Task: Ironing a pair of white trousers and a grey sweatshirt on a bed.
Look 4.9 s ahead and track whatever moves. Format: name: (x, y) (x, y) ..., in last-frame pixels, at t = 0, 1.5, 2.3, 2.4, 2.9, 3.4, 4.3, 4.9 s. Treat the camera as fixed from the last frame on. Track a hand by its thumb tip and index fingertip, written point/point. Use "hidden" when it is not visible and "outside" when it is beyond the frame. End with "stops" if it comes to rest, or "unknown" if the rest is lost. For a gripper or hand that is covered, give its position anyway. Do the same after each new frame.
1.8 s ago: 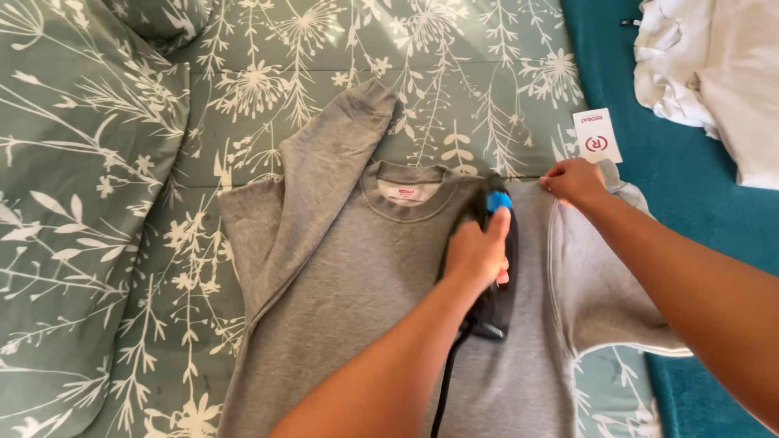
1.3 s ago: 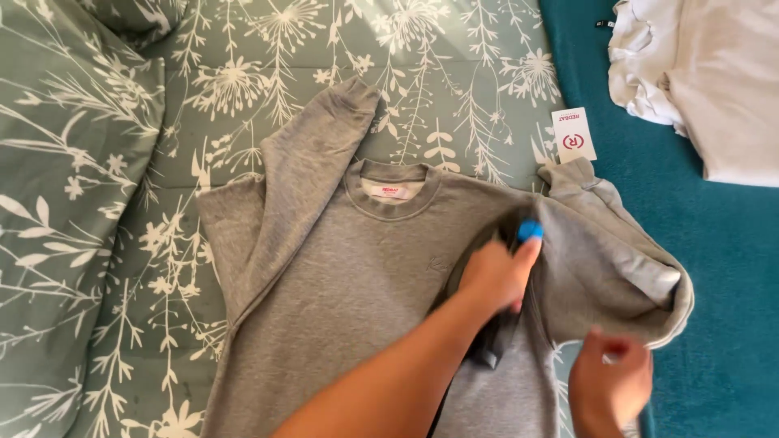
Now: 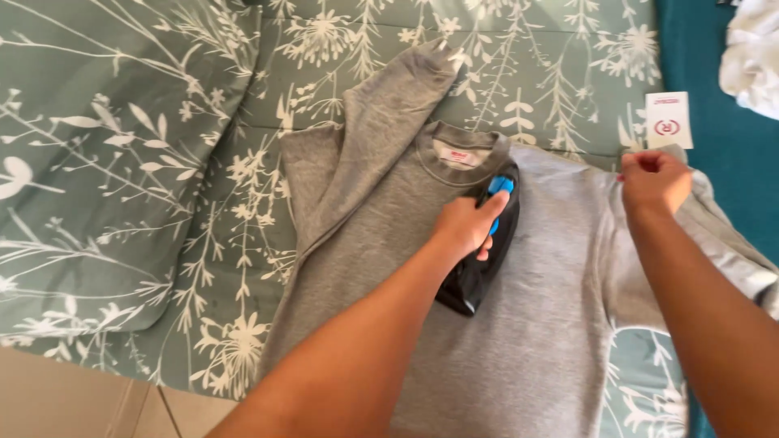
black iron with blue buttons: (480, 240) (387, 330) (350, 227) (318, 230) (335, 201) (396, 179) (366, 253) (439, 375)
left hand: (506, 195)/(492, 229) (411, 302)/(391, 333) (339, 176)/(341, 212) (297, 180)/(304, 217) (318, 149)/(323, 183) (399, 122)/(393, 164) (373, 210)/(362, 243) (481, 378)/(452, 373)
right hand: (624, 156)/(628, 159) (575, 382)/(577, 399) (555, 245)/(562, 245) (524, 231)/(532, 230) (428, 100)/(422, 94) (503, 119)/(500, 119) (526, 367)/(561, 333) (607, 266)/(597, 273)

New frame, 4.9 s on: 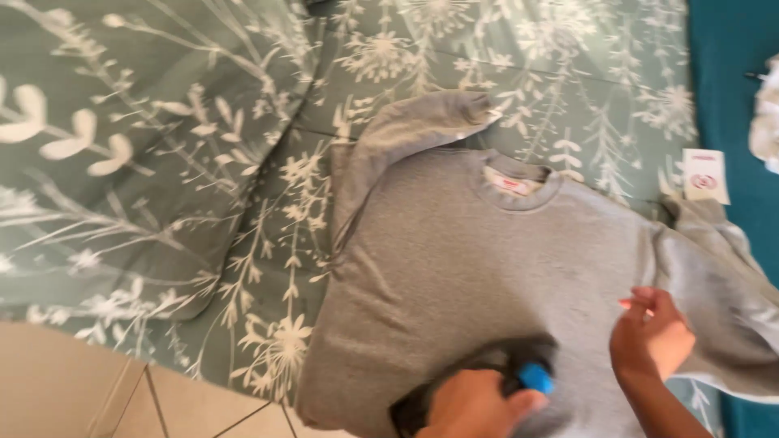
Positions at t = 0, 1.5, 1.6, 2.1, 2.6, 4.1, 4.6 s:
black iron with blue buttons: (481, 387) (279, 222) (273, 235) (275, 256) stops
grey sweatshirt: (487, 292) (502, 320) (523, 346) outside hidden (694, 257) (693, 286)
left hand: (540, 392)/(500, 385) (288, 296)/(265, 257) (286, 307)/(263, 266) (347, 327)/(330, 313) unknown
right hand: (646, 291)/(633, 297) (542, 222)/(545, 224) (599, 243)/(598, 244) outside unknown

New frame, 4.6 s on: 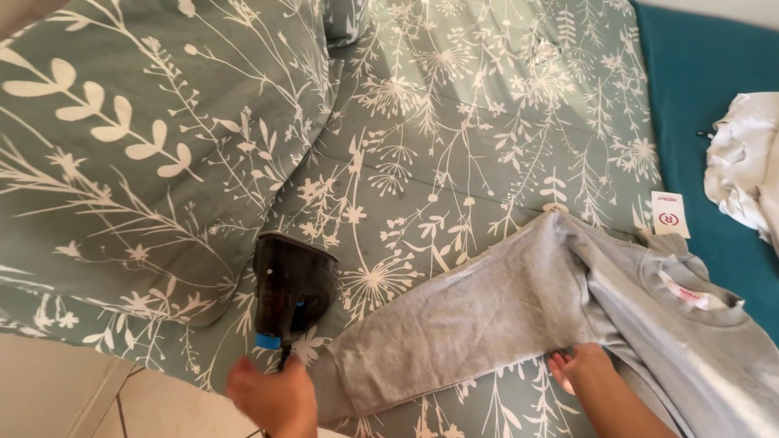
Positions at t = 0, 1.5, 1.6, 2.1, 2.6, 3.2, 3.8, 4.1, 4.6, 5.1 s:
black iron with blue buttons: (293, 287) (516, 281) (525, 292) (562, 336) (518, 343) (388, 377) (499, 391) (394, 406) (382, 400) (342, 372)
grey sweatshirt: (621, 310) (673, 363) stops
left hand: (289, 356)/(249, 360) (551, 240)/(530, 267) (563, 248)/(545, 273) (598, 297)/(589, 323) (558, 312)/(538, 344) (399, 372)/(387, 373) (545, 343)/(523, 373) (390, 343)/(401, 383) (370, 334)/(390, 365) (321, 313)/(336, 339)
right hand: (577, 344)/(565, 345) (588, 354)/(579, 349) (592, 360)/(584, 355) (614, 406)/(606, 401) (600, 400)/(590, 399) (532, 350)/(525, 351) (564, 367)/(558, 369) (508, 358)/(504, 366) (503, 353)/(495, 364) (530, 330)/(522, 332)

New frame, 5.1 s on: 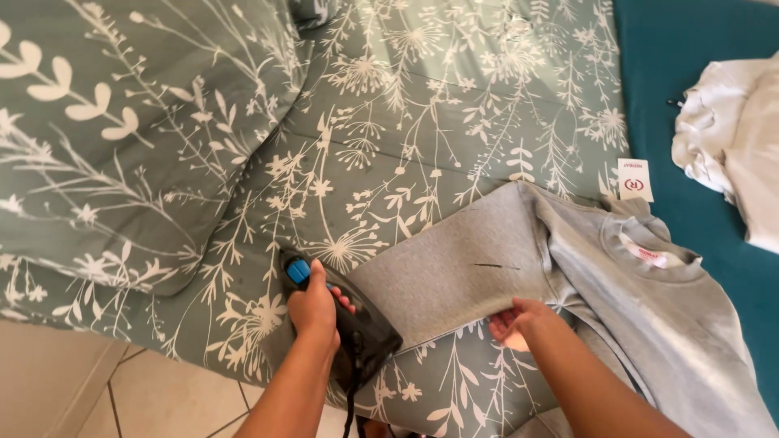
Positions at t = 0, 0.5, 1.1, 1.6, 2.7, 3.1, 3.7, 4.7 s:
black iron with blue buttons: (337, 319) (410, 291) (502, 264) (505, 295) (385, 338) (343, 373) (355, 343) (276, 217)
left hand: (320, 263)/(334, 288) (412, 243)/(413, 264) (527, 227)/(517, 247) (551, 268)/(535, 282) (394, 285)/(390, 305) (334, 314)/(340, 345) (365, 296)/(362, 320) (279, 272)/(273, 256)
right hand: (515, 299)/(507, 301) (583, 318)/(553, 312) (598, 342)/(565, 329) (611, 367)/(580, 354) (500, 338)/(489, 348) (447, 314)/(445, 322) (538, 284)/(541, 294) (441, 373)/(441, 349)

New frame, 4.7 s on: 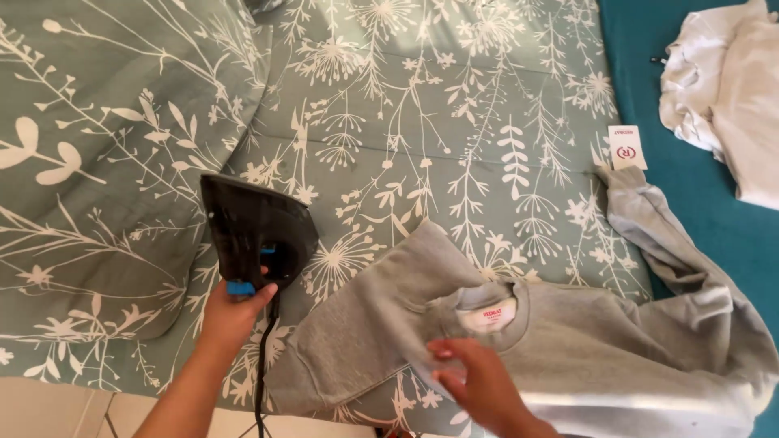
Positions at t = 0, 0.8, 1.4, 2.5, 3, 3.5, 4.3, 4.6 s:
black iron with blue buttons: (258, 235) (266, 251) stops
grey sweatshirt: (548, 341) outside outside (436, 290) (450, 312) (435, 327) (430, 321) (428, 305)
left hand: (272, 289)/(262, 274) outside/(723, 378) unknown
right hand: (452, 361)/(448, 337) outside outside (646, 182)/(649, 177) (469, 374)/(461, 377) unknown

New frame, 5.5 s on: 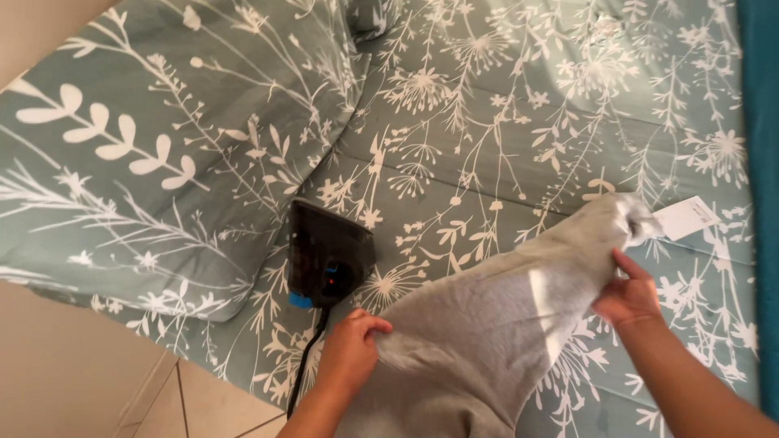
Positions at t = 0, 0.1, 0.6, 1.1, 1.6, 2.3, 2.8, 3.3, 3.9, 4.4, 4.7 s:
black iron with blue buttons: (330, 253) (330, 253) (330, 253) (321, 256) (411, 339) (450, 300) (409, 324) (506, 236) (524, 250) (529, 277) (536, 280)
grey sweatshirt: (475, 341) (483, 339) (473, 323) (450, 338) (488, 324) (491, 329) (486, 312) (505, 325) (514, 334) (488, 358) (488, 358)
left hand: (372, 339)/(387, 329) (383, 340)/(392, 324) (361, 335)/(369, 315) (325, 298)/(297, 289) (437, 325)/(411, 317) (486, 285)/(458, 278) (439, 310)/(412, 293) (547, 201)/(528, 175) (573, 220)/(549, 192) (591, 255)/(570, 221) (603, 263)/(582, 229)
right hand: (612, 249)/(595, 242) (621, 227)/(601, 221) (648, 151)/(627, 155) (536, 250)/(544, 262) (605, 171)/(594, 189) (584, 160)/(600, 172) (590, 147)/(587, 149) (586, 175)/(603, 168) (597, 193)/(604, 203) (615, 273)/(619, 272) (573, 361)/(571, 354)

